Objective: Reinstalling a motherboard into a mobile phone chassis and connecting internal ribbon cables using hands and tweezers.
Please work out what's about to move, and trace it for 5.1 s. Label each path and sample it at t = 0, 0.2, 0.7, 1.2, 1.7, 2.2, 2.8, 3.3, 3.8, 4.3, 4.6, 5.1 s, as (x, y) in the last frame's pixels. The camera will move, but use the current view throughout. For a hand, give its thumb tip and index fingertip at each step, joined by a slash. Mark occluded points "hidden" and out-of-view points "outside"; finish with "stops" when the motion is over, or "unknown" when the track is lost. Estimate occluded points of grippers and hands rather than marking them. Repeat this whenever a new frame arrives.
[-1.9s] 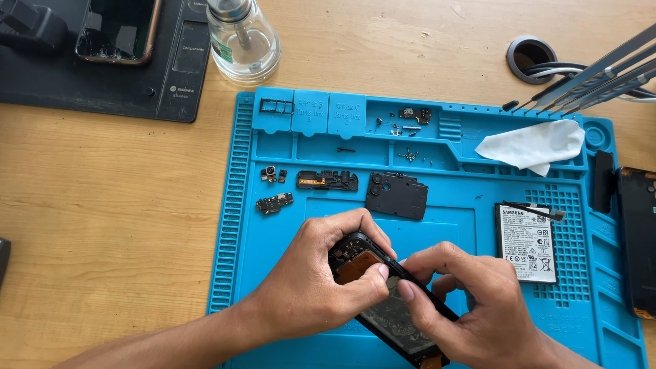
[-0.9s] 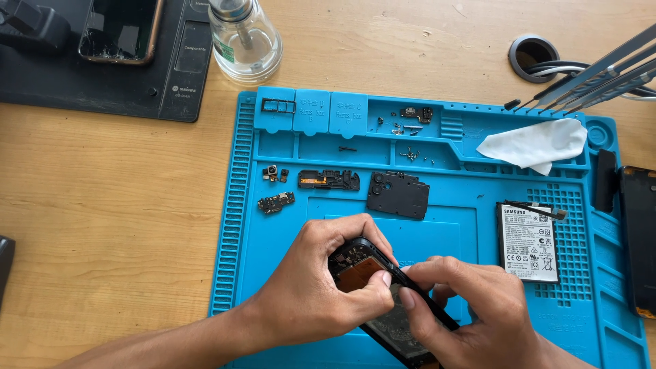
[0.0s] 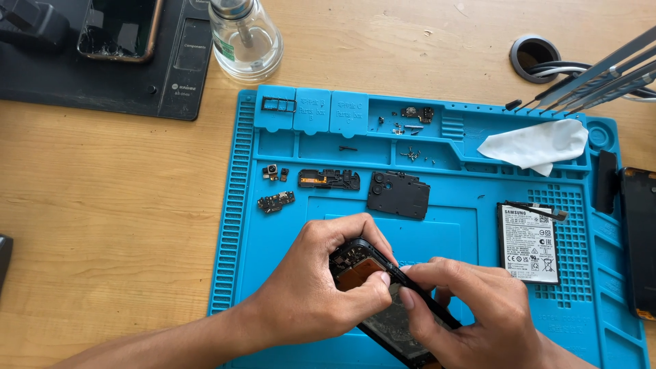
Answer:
opened black phone chassis: (395, 310) (395, 311) (394, 306) (394, 278) (396, 288) (403, 294) (408, 298) (410, 293) (409, 289) (423, 281) (421, 293) (416, 303)
left hand: (387, 275)/(390, 272) (386, 279)/(387, 276) (390, 273)/(390, 269) (390, 244)/(384, 213) (401, 261)/(400, 251) (407, 293)/(414, 245) (391, 290)/(416, 261) (383, 284)/(409, 252) (377, 257)/(400, 254) (245, 95)/(272, 156) (244, 80)/(266, 132) (301, 154)/(312, 144)
right hand: (403, 295)/(407, 277) (402, 299)/(408, 278) (407, 288)/(410, 274) (429, 244)/(428, 250) (444, 251)/(431, 259) (445, 255)/(421, 258) (446, 259)/(427, 263) (447, 254)/(431, 255) (444, 245)/(435, 254) (422, 232)/(407, 230) (412, 252)/(402, 243) (405, 264)/(394, 251)

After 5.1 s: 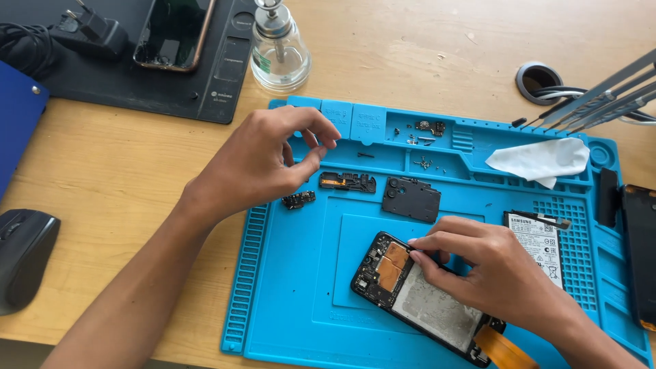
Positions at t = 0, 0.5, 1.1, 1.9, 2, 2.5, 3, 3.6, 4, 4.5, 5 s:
larger square camera module: (297, 170) (297, 170) (297, 170) (296, 170) (296, 170) (349, 208) (412, 258) (412, 267) (424, 241) (427, 257) (428, 264)
left hand: (326, 154)/(337, 146) (316, 161)/(337, 156) (291, 177)/(302, 160) (298, 182)/(307, 168) (295, 178)/(307, 168) (349, 224)/(366, 200) (410, 278)/(416, 248) (408, 283)/(413, 264) (359, 330)/(415, 228) (357, 304)/(411, 236) (353, 312)/(410, 234)
right hand: (416, 262)/(406, 250) (421, 252)/(418, 247) (456, 220)/(439, 210) (448, 224)/(433, 220) (449, 224)/(433, 220) (448, 227)/(432, 221) (422, 281)/(424, 255) (423, 273)/(421, 265) (437, 246)/(432, 237) (443, 265)/(443, 258) (442, 266)/(445, 265)

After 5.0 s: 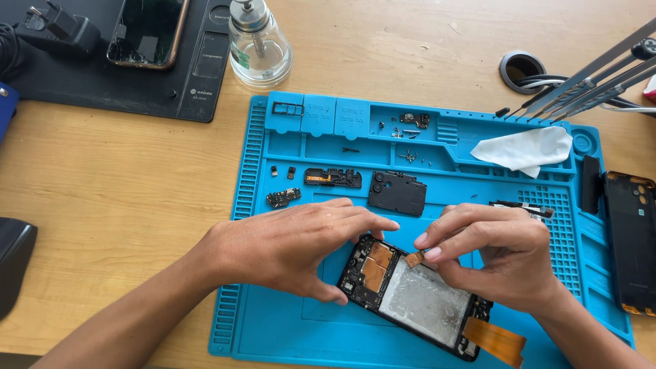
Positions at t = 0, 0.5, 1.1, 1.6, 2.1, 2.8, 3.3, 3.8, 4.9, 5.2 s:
opened black phone chassis: (415, 296) (420, 305) (430, 307) stops
larger square camera module: (413, 259) (398, 255) (381, 252) (379, 254) (380, 251) (383, 252) (382, 251) (383, 252) hidden hidden
left hand: (341, 309)/(396, 229) (345, 267)/(408, 213) (365, 263)/(400, 219) (366, 263)/(400, 222) (375, 260)/(379, 243) (370, 262)/(382, 261) (367, 261)/(382, 260) (369, 259)/(383, 259) (365, 260)/(386, 261) (369, 257)/(381, 257)
right hand: (427, 261)/(430, 259) (409, 259)/(404, 252) (394, 263)/(389, 256) (391, 260)/(384, 254) (409, 239)/(399, 238) (402, 258)/(385, 257) (400, 261)/(385, 256) (400, 266)/(393, 260) (398, 266)/(387, 256) (398, 262)/(387, 253)

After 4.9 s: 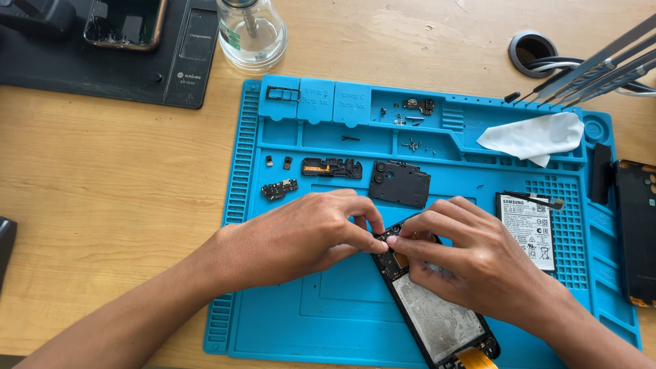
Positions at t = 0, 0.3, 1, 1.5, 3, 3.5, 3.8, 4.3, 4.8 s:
tiny black camera module: (269, 161) (269, 161) (269, 161) (269, 161) (295, 172) (398, 265) (401, 264) (404, 252) (387, 262)
left hand: (366, 254)/(388, 254) (370, 251)/(383, 250) (369, 250)/(380, 247) (364, 242)/(371, 240) (297, 189)/(302, 169) (390, 279)/(408, 258) (397, 277)/(404, 251) (398, 266)/(405, 243) (364, 277)/(375, 266)
right hand: (400, 259)/(389, 249) (400, 255)/(389, 246) (402, 260)/(387, 249) (409, 253)/(390, 248) (440, 219)/(420, 216) (402, 278)/(413, 266) (409, 271)/(403, 258) (411, 269)/(404, 252) (400, 271)/(387, 262)

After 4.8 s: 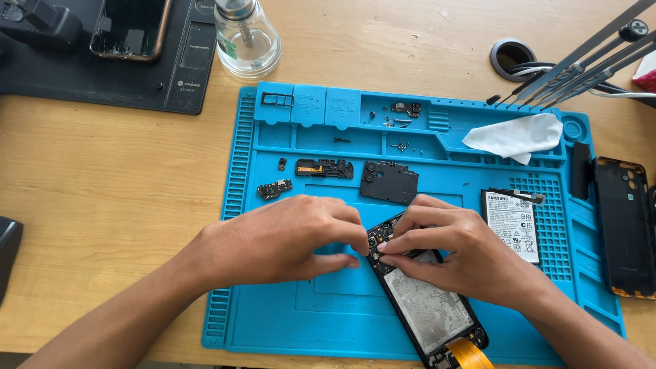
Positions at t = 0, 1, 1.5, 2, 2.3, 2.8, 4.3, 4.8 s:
left hand: (354, 269)/(365, 259) (327, 274)/(353, 276) (333, 298)/(367, 267) (331, 270)/(371, 263) (332, 280)/(372, 259) (327, 286)/(376, 259) (336, 278)/(374, 255) (344, 275)/(371, 260)
right hand: (389, 264)/(377, 255) (380, 262)/(374, 254) (379, 261)/(371, 253) (389, 247)/(380, 242) (388, 255)/(382, 250) (382, 258)/(377, 252) (387, 250)/(378, 245) (387, 257)/(380, 255)

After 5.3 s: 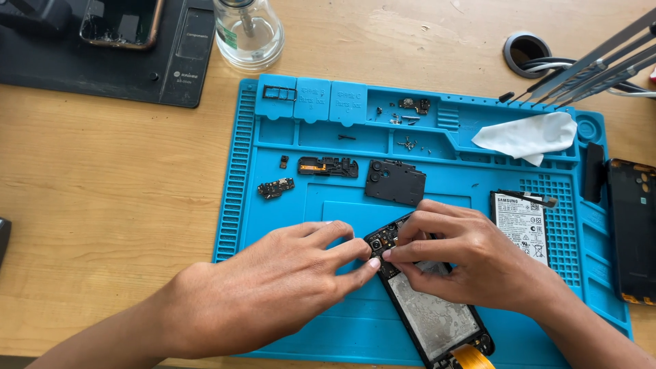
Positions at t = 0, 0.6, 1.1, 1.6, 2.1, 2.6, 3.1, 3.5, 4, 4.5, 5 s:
tiny black camera module: (383, 258) (382, 259) (380, 255) hidden hidden hidden (396, 244) (397, 251) (393, 255) (390, 259) (386, 262)
metal tweezers: (593, 54) (593, 54) (593, 54) (603, 39) (627, 50) (614, 113) (496, 190) (497, 203) (457, 230) (455, 228) (470, 223)
left hand: (334, 281)/(378, 261) (340, 280)/(379, 257) (337, 282)/(377, 261) (370, 246)/(376, 240) (369, 256)/(403, 202) (364, 266)/(405, 201) (396, 257)/(400, 238) (393, 260)/(395, 251) (398, 234)/(403, 199) (375, 207)/(378, 192) (365, 275)/(402, 215)
right hand: (396, 269)/(384, 262) (395, 268)/(386, 262) (456, 200)/(450, 182) (534, 99)/(553, 76) (539, 86)/(550, 92) (543, 133)/(537, 132) (429, 229)/(427, 211) (426, 246)/(421, 225) (428, 279)/(417, 278) (418, 281)/(404, 277) (408, 262)/(410, 244)

